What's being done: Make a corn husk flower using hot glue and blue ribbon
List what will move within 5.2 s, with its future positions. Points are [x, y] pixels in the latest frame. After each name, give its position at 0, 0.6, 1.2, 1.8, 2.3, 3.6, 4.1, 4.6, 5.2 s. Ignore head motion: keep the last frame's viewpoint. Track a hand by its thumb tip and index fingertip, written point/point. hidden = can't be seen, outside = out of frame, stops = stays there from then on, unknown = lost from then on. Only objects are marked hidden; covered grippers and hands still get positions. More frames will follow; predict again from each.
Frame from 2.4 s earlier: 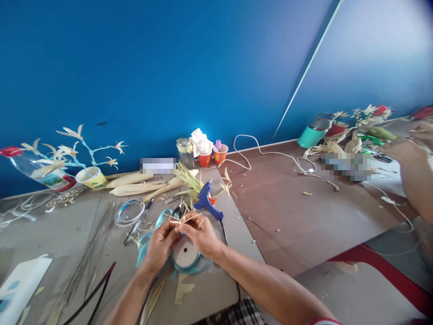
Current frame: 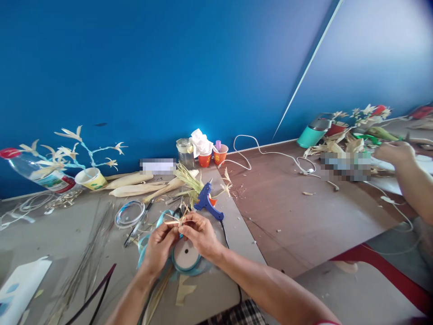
corn husk flower on a thin stem: [179, 223] [180, 223] [181, 223] [179, 221] [171, 216] [156, 217] stops
blue hot glue gun: [206, 199] [206, 199] [206, 199] [206, 199] [204, 195] [207, 210] [191, 220] [189, 222] [188, 223]
left hand: [179, 228]/[181, 227] [181, 228]/[182, 229] [180, 229]/[183, 227] [179, 226]/[179, 226] [167, 223]/[168, 220] [155, 222]/[156, 222] [157, 221]/[160, 222] stops
right hand: [179, 227]/[183, 226] [180, 224]/[184, 225] [181, 223]/[185, 226] [179, 225]/[180, 225] [208, 202]/[213, 190] [212, 229]/[193, 222] [193, 234]/[187, 231] [190, 237]/[185, 234] [189, 241]/[189, 238]

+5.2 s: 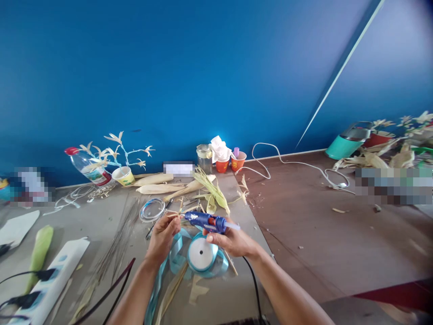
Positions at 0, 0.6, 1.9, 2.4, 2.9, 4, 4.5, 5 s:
right hand: [206, 239]/[206, 237] [205, 242]/[207, 240] [205, 243]/[205, 237] [203, 244]/[204, 239] [204, 247]/[203, 238] [202, 246]/[206, 238] [202, 247]/[204, 239] [204, 244]/[208, 236]

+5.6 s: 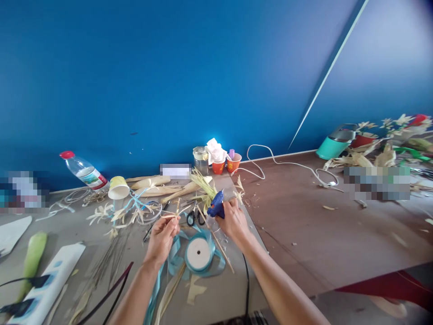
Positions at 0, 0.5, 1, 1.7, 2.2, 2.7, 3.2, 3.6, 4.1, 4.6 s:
corn husk flower on a thin stem: [177, 215] [178, 215] [190, 224] [194, 225] [194, 224] [195, 223] [194, 226] [195, 227] [196, 224] [199, 221]
left hand: [176, 218]/[178, 219] [178, 220]/[180, 222] [188, 227]/[189, 227] [193, 230]/[194, 232] [187, 231]/[190, 227] [191, 225]/[188, 235] [178, 225]/[178, 217] [183, 224]/[182, 223] [183, 222]/[184, 223] [190, 227]/[193, 231]
right hand: [219, 216]/[223, 210] [220, 208]/[219, 200] [190, 228]/[191, 226] [194, 229]/[195, 231] [196, 227]/[197, 230] [199, 225]/[199, 227] [197, 228]/[196, 229] [199, 229]/[199, 233] [200, 228]/[200, 232] [202, 222]/[201, 225]

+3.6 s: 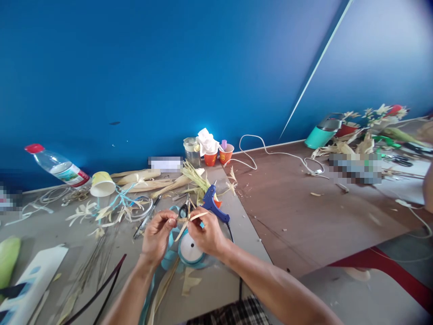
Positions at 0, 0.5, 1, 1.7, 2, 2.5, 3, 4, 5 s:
corn husk flower on a thin stem: [187, 221] [188, 218] [191, 215] [179, 203] [166, 197] [162, 197] [159, 196] [146, 199] [150, 200]
left hand: [173, 219]/[173, 218] [174, 218]/[175, 218] [182, 221]/[185, 225] [177, 220]/[178, 221] [169, 218]/[169, 218] [168, 218]/[167, 219] [161, 217]/[162, 216] [151, 215]/[151, 210] [155, 214]/[155, 212]
right hand: [191, 223]/[191, 227] [192, 222]/[192, 226] [194, 216]/[193, 219] [196, 213]/[191, 211] [205, 202]/[200, 204] [202, 206]/[201, 209] [208, 203]/[202, 204] [205, 205]/[201, 208] [178, 221]/[180, 223]

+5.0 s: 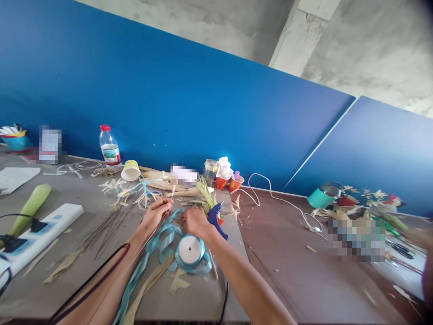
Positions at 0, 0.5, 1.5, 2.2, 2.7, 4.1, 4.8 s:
corn husk flower on a thin stem: [173, 192] [174, 192] [189, 208] [182, 198] [175, 195] [167, 195] [180, 200]
left hand: [173, 205]/[172, 204] [175, 205]/[174, 206] [191, 216]/[186, 220] [180, 206]/[180, 209] [182, 209]/[181, 209] [178, 203]/[174, 208] [191, 213]/[188, 218]
right hand: [183, 222]/[184, 225] [192, 208]/[191, 212] [192, 218]/[190, 220] [215, 200]/[217, 206] [201, 207]/[202, 213] [197, 214]/[198, 209] [192, 214]/[191, 209]

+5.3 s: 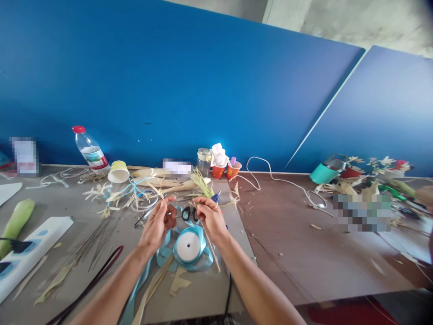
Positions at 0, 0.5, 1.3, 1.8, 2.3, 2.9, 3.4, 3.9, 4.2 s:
corn husk flower on a thin stem: [160, 195] [162, 195] [175, 201] [177, 205] [181, 213] [184, 217] stops
left hand: [167, 201]/[175, 200] [165, 200]/[174, 195] [175, 206]/[180, 208] [178, 208]/[179, 210] [181, 216]/[182, 214] [183, 220]/[183, 221] stops
right hand: [198, 206]/[194, 202] [197, 208]/[194, 205] [195, 211]/[191, 208] [196, 209]/[192, 206] [196, 214]/[191, 202] [193, 216]/[190, 204] [194, 214]/[190, 201] [193, 215]/[189, 202] [192, 217]/[189, 203]

